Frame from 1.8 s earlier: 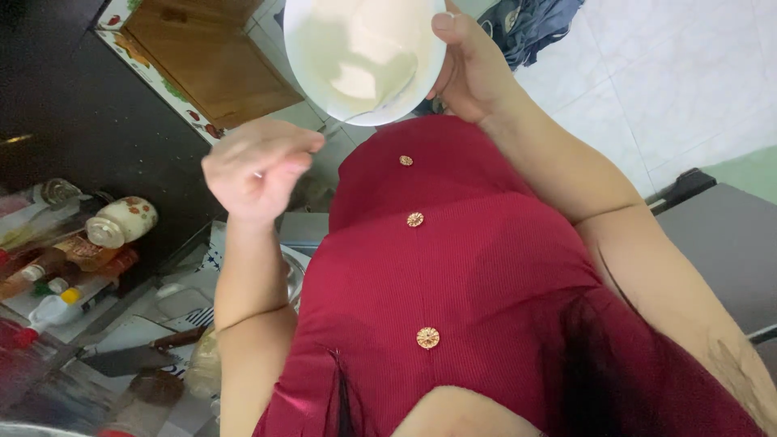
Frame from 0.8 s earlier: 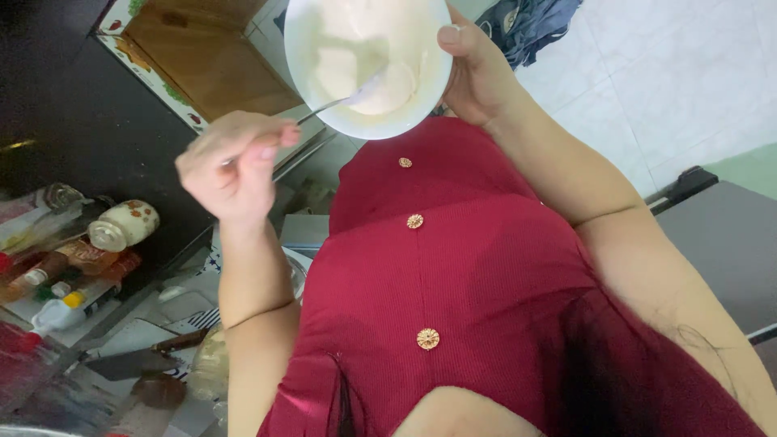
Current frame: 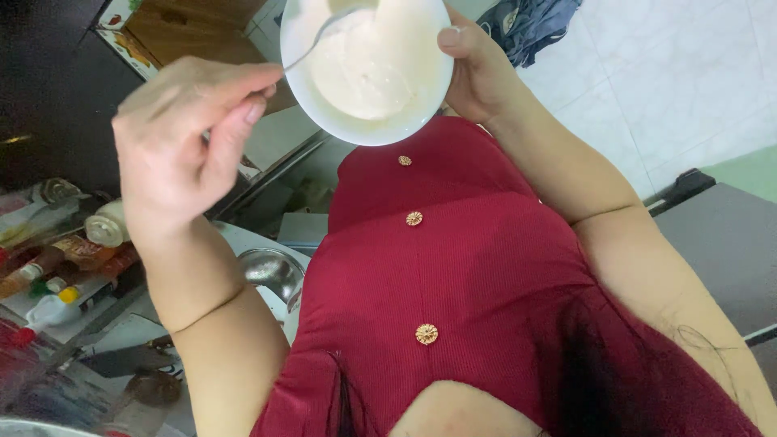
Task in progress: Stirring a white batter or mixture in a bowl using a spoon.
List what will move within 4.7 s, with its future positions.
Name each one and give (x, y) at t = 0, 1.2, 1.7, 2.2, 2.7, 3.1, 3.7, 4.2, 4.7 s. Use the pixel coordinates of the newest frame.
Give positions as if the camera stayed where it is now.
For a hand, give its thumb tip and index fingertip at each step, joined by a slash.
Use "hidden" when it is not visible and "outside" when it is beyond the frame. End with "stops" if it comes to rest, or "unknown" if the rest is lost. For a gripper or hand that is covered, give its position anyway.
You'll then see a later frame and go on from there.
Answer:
white bowl of batter: (367, 56) (366, 48) (369, 52) (365, 54) (365, 65) (363, 70) (355, 49) (358, 57) (358, 72)
metal spoon: (288, 69) (318, 94) (329, 117) (327, 117) (290, 96) (318, 123) (294, 95) (336, 129) (321, 127)
left hand: (246, 97)/(264, 81) (291, 125)/(296, 116) (289, 156)/(295, 145) (301, 149)/(306, 141) (265, 136)/(269, 121) (289, 147)/(294, 141) (265, 135)/(270, 125) (306, 157)/(313, 152) (298, 158)/(302, 152)
right hand: (451, 40)/(402, 1) (448, 32)/(406, 4) (450, 36)/(409, 2) (446, 34)/(405, 3) (444, 42)/(396, 9) (438, 46)/(391, 13) (430, 41)/(392, 13) (434, 40)/(396, 9) (431, 50)/(387, 12)

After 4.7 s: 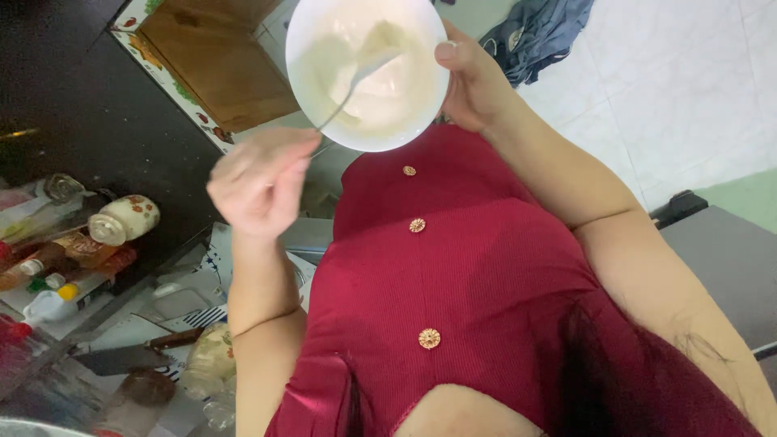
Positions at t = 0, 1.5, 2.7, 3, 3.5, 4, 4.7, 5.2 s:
white bowl of batter: (367, 66) (372, 34) (369, 42) (369, 41) (353, 50) (349, 56) (344, 63) (345, 65)
metal spoon: (329, 119) (279, 64) (343, 97) (336, 118) (298, 89) (276, 121) (318, 117) (335, 119)
left hand: (304, 150)/(308, 143) (250, 91)/(255, 77) (318, 132)/(324, 122) (297, 143)/(305, 133) (273, 110)/(276, 97) (286, 150)/(259, 133) (299, 137)/(306, 134) (329, 142)/(320, 135)
right hand: (443, 47)/(399, 6) (455, 33)/outside (454, 34)/(420, 2) (455, 25)/(415, 28) (440, 36)/(402, 16) (428, 41)/(390, 12) (425, 40)/(394, 8) (421, 43)/(388, 15)

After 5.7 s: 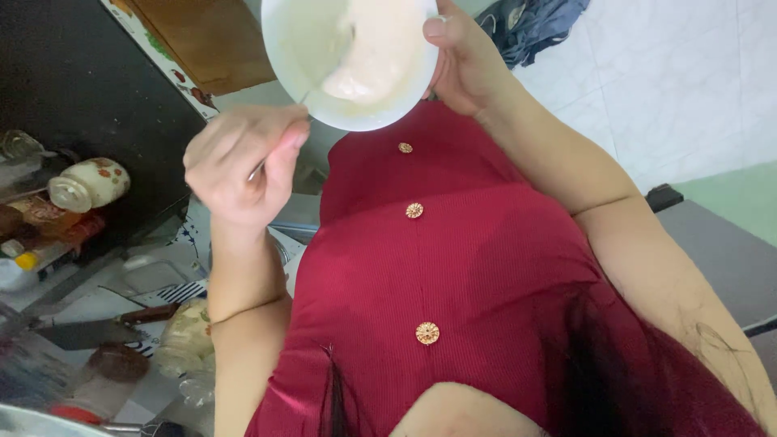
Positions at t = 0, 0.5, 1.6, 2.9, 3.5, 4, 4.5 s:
metal spoon: (306, 96) (283, 105) (287, 101) (285, 115) (290, 108) (342, 128) (325, 129)
left hand: (305, 116)/(292, 119) (282, 116)/(275, 115) (289, 128)/(286, 121) (271, 134)/(268, 134) (246, 119)/(268, 114) (346, 155)/(333, 141) (321, 164)/(313, 150)
right hand: (433, 25)/(396, 12) (431, 29)/(391, 3) (430, 33)/outside (424, 27)/outside (419, 32)/(390, 6) (414, 27)/(381, 17) (420, 19)/(390, 27)

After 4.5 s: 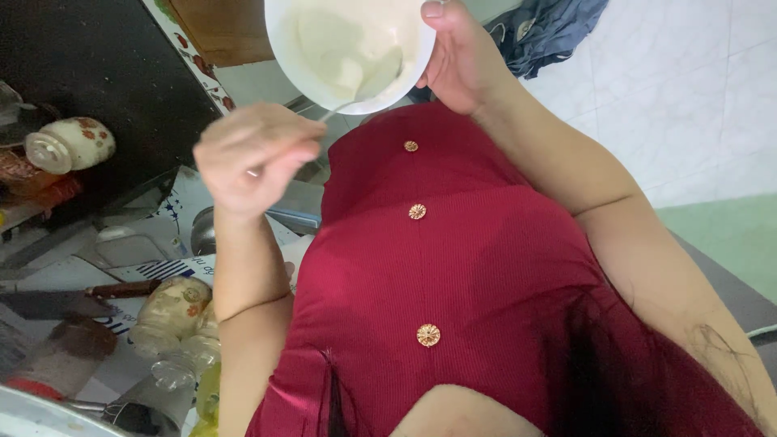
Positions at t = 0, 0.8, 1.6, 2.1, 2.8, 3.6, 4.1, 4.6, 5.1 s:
white bowl of batter: (351, 33) (348, 34) (351, 33) (354, 29) (351, 37) (357, 33) (363, 21) (367, 18) (373, 11)
metal spoon: (328, 115) (303, 94) (349, 119) (291, 96) (314, 94) (256, 37) (308, 84) (291, 79) (296, 42)
left hand: (322, 152)/(314, 136) (256, 100)/(274, 97) (359, 163)/(347, 135) (261, 119)/(268, 107) (270, 104)/(283, 95) (242, 61)/(240, 46) (282, 110)/(290, 102) (269, 112)/(271, 96) (275, 81)/(283, 63)
right hand: (430, 6)/(398, 12) (435, 16)/outside (437, 3)/(401, 6) (445, 8)/(410, 25) (437, 16)/outside (444, 17)/outside (446, 2)/outside (444, 4)/outside (460, 1)/outside

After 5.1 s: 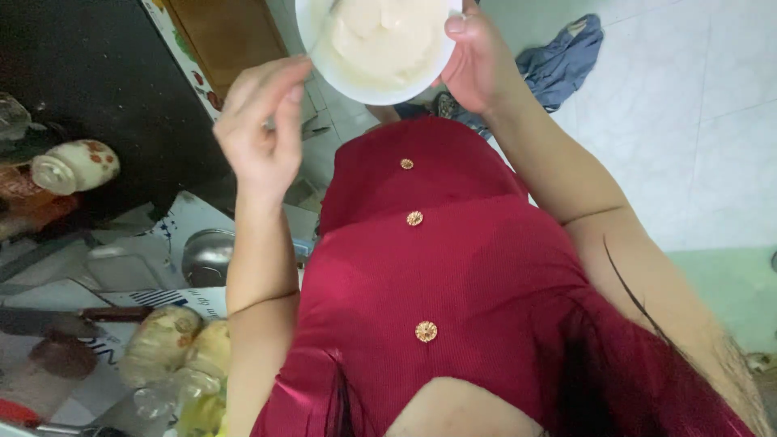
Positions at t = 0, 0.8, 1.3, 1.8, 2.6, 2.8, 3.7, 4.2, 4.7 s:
white bowl of batter: (379, 29) (378, 30) (370, 40) (385, 14) (388, 14) (380, 20) (362, 51) (362, 51) (375, 27)
metal spoon: (313, 49) (333, 91) (326, 80) (353, 68) (370, 79) (315, 58) (343, 122) (283, 73) (335, 109)
left hand: (292, 83)/(301, 67) (311, 125)/(321, 114) (306, 117)/(317, 107) (340, 114)/(346, 111) (340, 105)/(352, 96) (296, 89)/(308, 78) (344, 165)/(334, 142) (270, 102)/(265, 95) (297, 144)/(301, 138)
right hand: (459, 21)/outside (455, 7)/outside (453, 8)/(418, 8) (468, 2)/(428, 2) (466, 4)/outside (459, 6)/outside (438, 25)/outside (440, 33)/outside (462, 9)/(418, 13)

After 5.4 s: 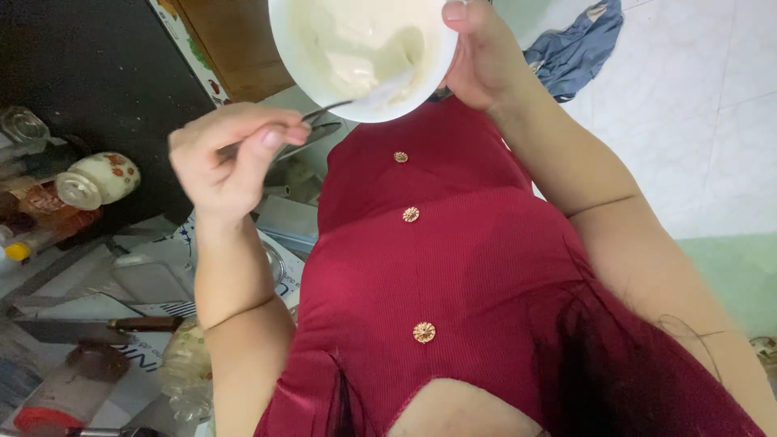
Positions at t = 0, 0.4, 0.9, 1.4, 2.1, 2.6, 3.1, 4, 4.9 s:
white bowl of batter: (364, 34) (365, 33) (363, 34) (359, 41) (360, 41) (366, 22) (365, 26) (364, 16) (363, 20)
metal spoon: (319, 112) (306, 92) (301, 83) (309, 69) (279, 67) (320, 91) (363, 75) (338, 39) (339, 53)
left hand: (270, 114)/(281, 107) (267, 108)/(278, 102) (265, 99)/(273, 92) (283, 93)/(287, 87) (244, 91)/(247, 88) (295, 108)/(303, 98) (337, 107)/(338, 98) (328, 86)/(332, 77) (304, 103)/(314, 74)
right hand: (454, 12)/(413, 17) (453, 13)/(416, 20) (449, 13)/(410, 25) (444, 16)/outside (446, 19)/outside (448, 3)/(410, 7) (446, 1)/(402, 2) (439, 6)/outside (441, 7)/outside

